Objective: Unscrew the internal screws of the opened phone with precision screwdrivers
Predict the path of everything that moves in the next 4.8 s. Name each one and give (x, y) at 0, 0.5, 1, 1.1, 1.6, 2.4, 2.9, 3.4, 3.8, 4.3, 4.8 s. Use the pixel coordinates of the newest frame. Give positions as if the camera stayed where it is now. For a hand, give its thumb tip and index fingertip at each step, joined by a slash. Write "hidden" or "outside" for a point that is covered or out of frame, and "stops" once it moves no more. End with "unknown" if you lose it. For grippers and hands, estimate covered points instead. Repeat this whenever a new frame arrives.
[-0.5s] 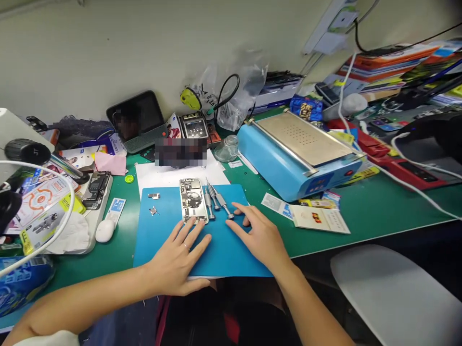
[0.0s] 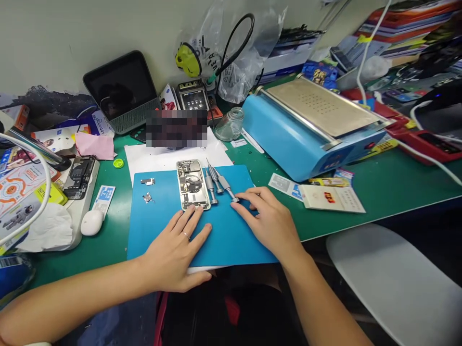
silver precision screwdriver: (226, 185) (247, 201) (244, 189) (243, 190) (249, 189) (230, 175) (222, 181) stops
dark gray precision screwdriver: (214, 177) (214, 177) (214, 177) (214, 177) (214, 177) (214, 177) (214, 177) (236, 186) (258, 175) (259, 182) (249, 181)
right hand: (233, 202)/(235, 197) (255, 208)/(255, 195) (242, 189)/(243, 175) (238, 192)/(241, 177) (245, 187)/(246, 180) (228, 189)/(223, 180) (222, 194)/(220, 191) (245, 192)/(244, 190) (283, 177)/(280, 177) (284, 172)/(278, 169) (247, 182)/(263, 156)

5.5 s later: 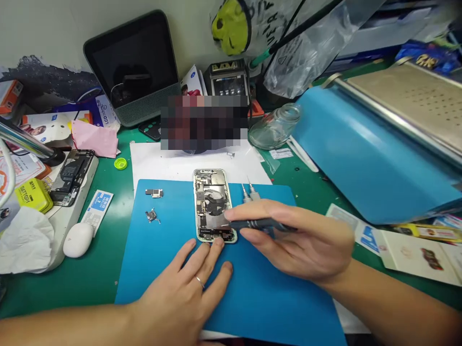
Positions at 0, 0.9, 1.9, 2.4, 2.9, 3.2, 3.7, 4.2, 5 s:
dark gray precision screwdriver: (260, 225) (255, 204) (260, 191) (270, 176) (265, 205) (255, 224) (241, 221) (242, 217) (237, 218)
left hand: outside/(232, 265) outside/(233, 265) (238, 341)/(233, 265) stops
right hand: (235, 231)/(256, 208) (234, 215)/(256, 186) (242, 201)/(270, 172) (251, 183)/(268, 158) (251, 208)/(275, 186) (238, 230)/(260, 210) (228, 224)/(217, 218) (229, 221)/(231, 208) (228, 224)/(228, 212)

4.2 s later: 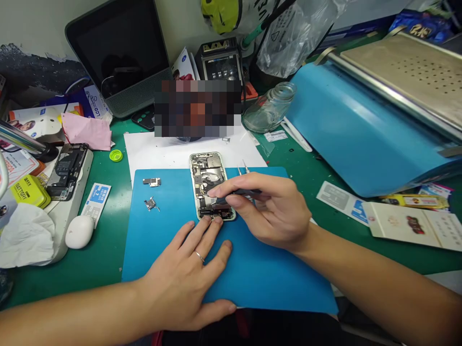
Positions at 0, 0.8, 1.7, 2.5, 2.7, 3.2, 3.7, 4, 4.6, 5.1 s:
dark gray precision screwdriver: (238, 195) (234, 197) (219, 205) (219, 207) (221, 206) stops
right hand: (226, 201)/(227, 186) (225, 205)/(223, 190) (224, 211)/(212, 202) (221, 213)/(214, 198) (221, 212)/(214, 198) (219, 209)/(213, 195) (221, 205)/(213, 189) (219, 204)/(214, 189) (217, 208)/(213, 190) (223, 207)/(212, 189)

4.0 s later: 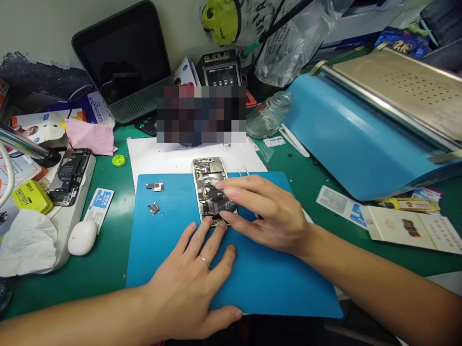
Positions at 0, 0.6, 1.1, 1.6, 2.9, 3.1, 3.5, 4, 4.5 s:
dark gray precision screwdriver: (225, 207) (225, 208) (227, 207) (228, 205) (235, 214) (235, 211) (234, 208) stops
right hand: (224, 209)/(221, 194) (222, 212)/(220, 195) (228, 212)/(220, 194) (225, 211)/(227, 186) (228, 222)/(236, 193) (227, 220)/(238, 192) (226, 217)/(238, 192) (225, 217)/(238, 190) (225, 215)/(237, 188)

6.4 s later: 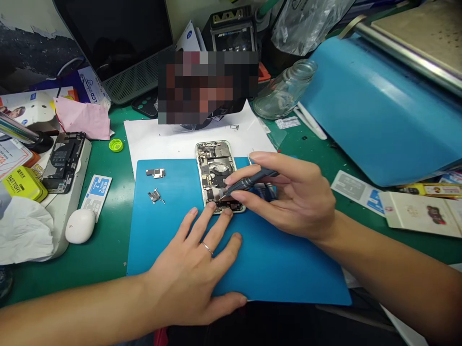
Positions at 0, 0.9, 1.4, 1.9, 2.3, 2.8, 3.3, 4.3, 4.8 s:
dark gray precision screwdriver: (245, 183) (217, 169) (240, 171) (241, 172) (230, 185) (224, 186) (223, 186) (225, 192) (225, 194)
right hand: (233, 193)/(254, 154) (212, 182)/(196, 142) (225, 186)/(249, 148) (224, 185)/(246, 152) (219, 195)/(229, 169) (217, 197)/(215, 174) (218, 196)/(216, 174) (218, 200)/(210, 189) (219, 203)/(217, 184)

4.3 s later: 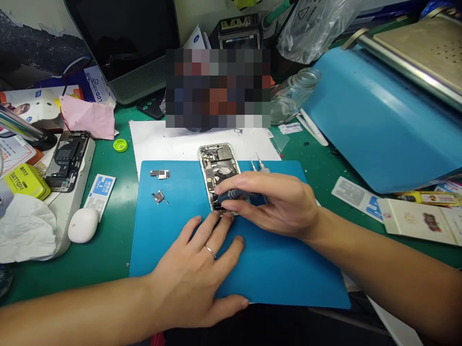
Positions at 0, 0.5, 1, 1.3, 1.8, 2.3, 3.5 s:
right hand: (223, 203)/(217, 192) (225, 206)/(226, 187) (221, 201)/(215, 194) (218, 202)/(216, 191) (226, 199)/(227, 181) (222, 199)/(220, 186) (221, 198)/(220, 184)

